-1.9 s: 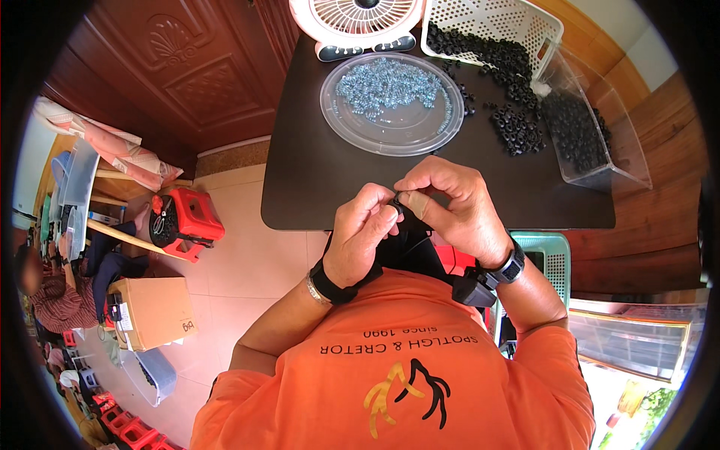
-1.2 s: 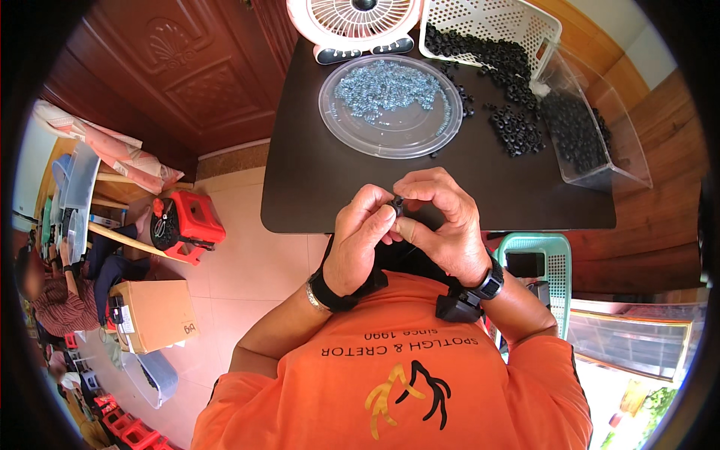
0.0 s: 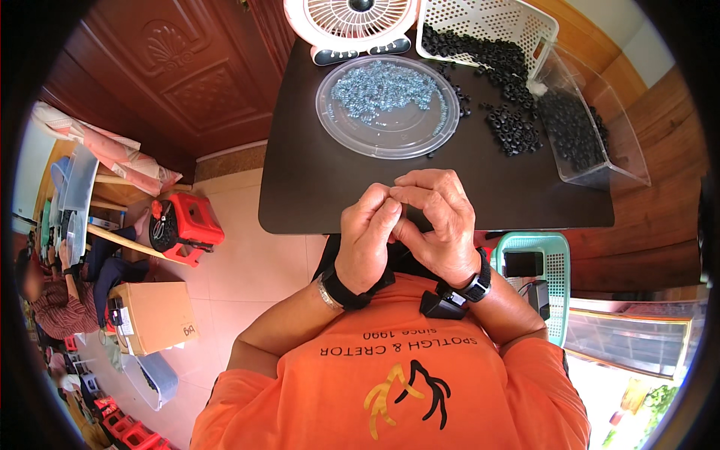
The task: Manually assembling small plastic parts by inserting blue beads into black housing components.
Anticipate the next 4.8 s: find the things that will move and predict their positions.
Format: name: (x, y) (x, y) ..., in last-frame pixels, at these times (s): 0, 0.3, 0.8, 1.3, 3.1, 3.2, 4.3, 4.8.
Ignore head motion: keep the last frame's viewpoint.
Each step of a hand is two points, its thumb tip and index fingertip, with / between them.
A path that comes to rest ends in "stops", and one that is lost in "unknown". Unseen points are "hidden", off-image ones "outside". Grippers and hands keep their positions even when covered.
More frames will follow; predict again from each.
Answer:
small black plastic housing: hidden hidden hidden hidden (426, 186) (419, 194) (365, 181) (386, 196)
left hand: (394, 199)/(403, 208) (390, 201)/(400, 210) (389, 207)/(405, 215) (386, 207)/(401, 229) (405, 194)/(416, 196) (409, 195)/(418, 196) (362, 187)/(372, 183) (388, 200)/(392, 197)
right hand: (398, 213)/(398, 191) (398, 218)/(397, 191) (398, 216)/(405, 188) (393, 223)/(397, 202) (436, 193)/(433, 171) (423, 205)/(419, 184) (386, 117)/(380, 114) (392, 183)/(386, 182)

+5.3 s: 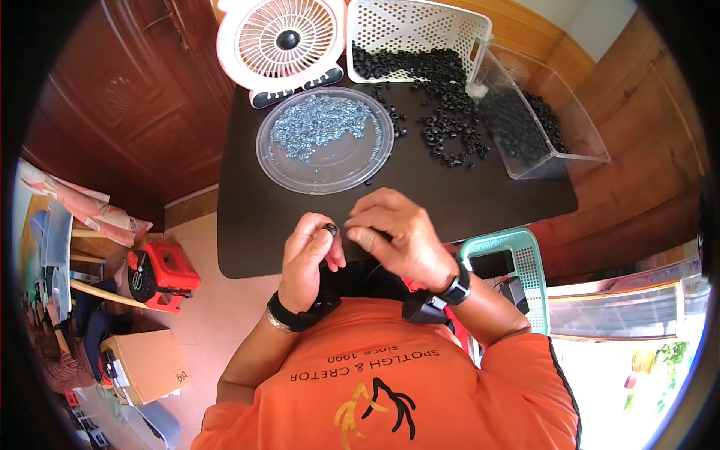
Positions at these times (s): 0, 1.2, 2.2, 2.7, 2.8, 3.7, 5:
small black plastic housing: (331, 229) (342, 234) (327, 235) (326, 234) (323, 232) (348, 245) hidden
small black plastic cap: hidden (355, 206) (325, 229) (333, 231) (334, 231) (348, 235) hidden
left hand: (325, 230)/(336, 233) (335, 234)/(346, 237) (327, 241)/(330, 232) (327, 238)/(329, 233) (323, 235)/(330, 232) (332, 242)/(356, 252) (315, 228)/(344, 234)
right hand: (357, 231)/(356, 222) (361, 201)/(352, 199) (329, 219)/(326, 221) (324, 224)/(327, 223) (323, 228)/(322, 221) (341, 258)/(346, 228) (553, 78)/(566, 63)

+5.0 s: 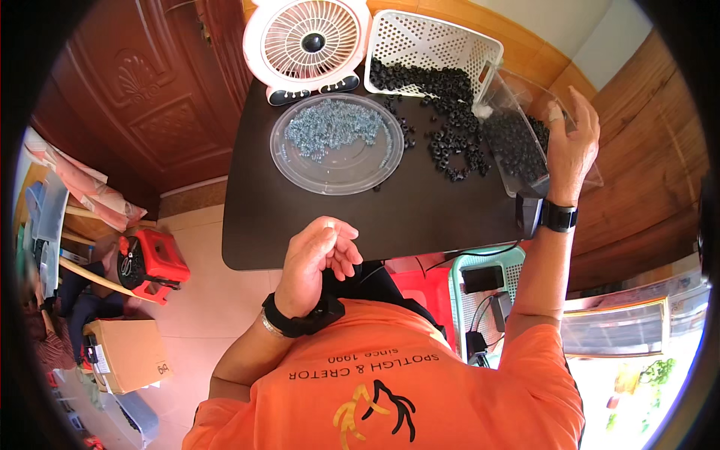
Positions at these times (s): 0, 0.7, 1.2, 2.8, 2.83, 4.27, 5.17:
small black plastic housing: hidden hidden (370, 219) (318, 217) (318, 215) (321, 217) (335, 208)
left hand: (327, 226)/(352, 235) (341, 234)/(357, 242) (354, 219)/(372, 219) (310, 215)/(322, 221) (310, 214)/(322, 220) (311, 216)/(324, 220) (327, 207)/(341, 211)
right hand: (556, 105)/(569, 92) (434, 146)/(436, 137) (370, 227)/(370, 206) (352, 183)/(355, 173) (350, 174)/(351, 165) (339, 164)/(334, 158) (350, 193)/(346, 191)

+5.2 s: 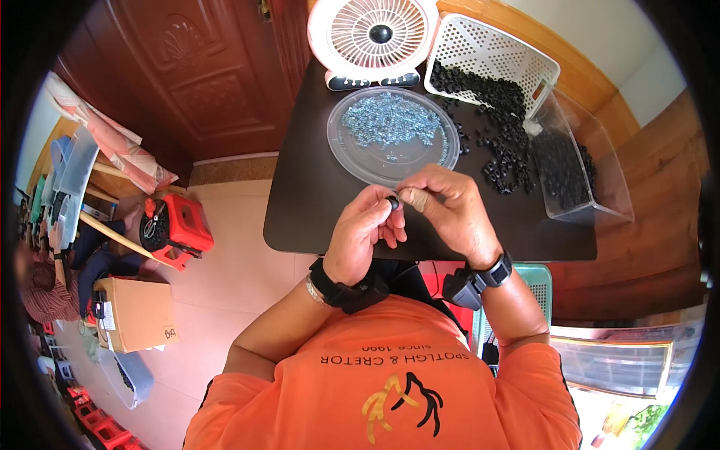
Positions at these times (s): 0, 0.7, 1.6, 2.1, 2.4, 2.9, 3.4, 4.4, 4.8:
small black plastic housing: (391, 202) (400, 222) (390, 214) (393, 218) (395, 221) (407, 224) (398, 224) stops
small black plastic cap: hidden hidden hidden hidden hidden (414, 208) (409, 212) (406, 228) (406, 223)
left hand: (384, 201)/(397, 206) (392, 219)/(403, 222) (383, 210)/(394, 219) unknown
right hand: (410, 191)/(406, 188) (419, 235)/(428, 211) (506, 186)/(507, 182) (500, 182)/(503, 179) (505, 174)/(502, 170) (424, 208)/(415, 198) (421, 213)/(411, 203) (416, 230)/(409, 224) (414, 229)/(411, 220)

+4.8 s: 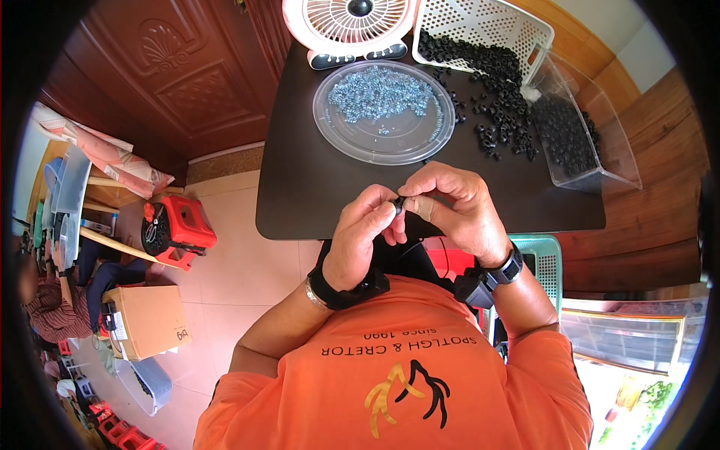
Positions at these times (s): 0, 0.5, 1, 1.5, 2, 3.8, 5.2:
small black plastic housing: (397, 206) (403, 205) (405, 211) (415, 225) (415, 227) hidden hidden
small black plastic cap: (402, 199) (405, 194) (408, 203) (417, 215) (418, 215) hidden hidden
left hand: (389, 202)/(400, 212) (390, 194)/(411, 202) (394, 195)/(414, 208) (403, 221)/(420, 234) (400, 218)/(423, 236) (382, 193)/(401, 199) (358, 187)/(369, 195)
right hand: (410, 205)/(407, 195) (399, 214)/(409, 185) (395, 221)/(406, 188) (395, 244)/(410, 202) (394, 244)/(413, 203) (455, 150)/(459, 121) (384, 126)/(389, 123)

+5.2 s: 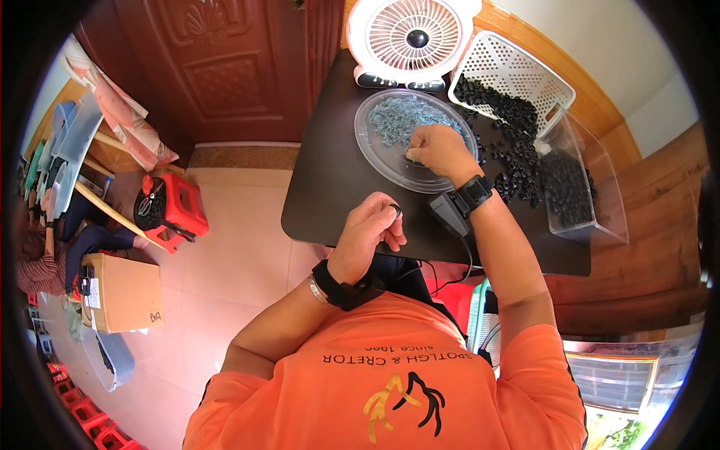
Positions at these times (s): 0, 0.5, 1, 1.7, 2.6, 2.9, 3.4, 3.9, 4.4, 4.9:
small black plastic housing: (395, 209) (399, 211) (403, 202) (438, 122) (433, 137) (433, 136) (425, 129) (426, 127) (430, 129) (436, 132)
left hand: (390, 206)/(397, 215) (393, 209)/(400, 217) (399, 201)/(404, 207) (431, 116)/(439, 126) (427, 130)/(434, 141) (427, 128)/(433, 141) (417, 121)/(425, 136) (420, 119)/(426, 131) (431, 134)/(437, 141) (434, 125)/(438, 138)
right hand: (413, 154)/(418, 152) (428, 140)/(429, 133) (435, 140)/(434, 132) (449, 117)/(448, 111) (440, 130)/(436, 125) (446, 122)/(437, 141) (437, 132)/(432, 148) (446, 122)/(443, 139) (443, 128)/(441, 146) (454, 127)/(453, 133)

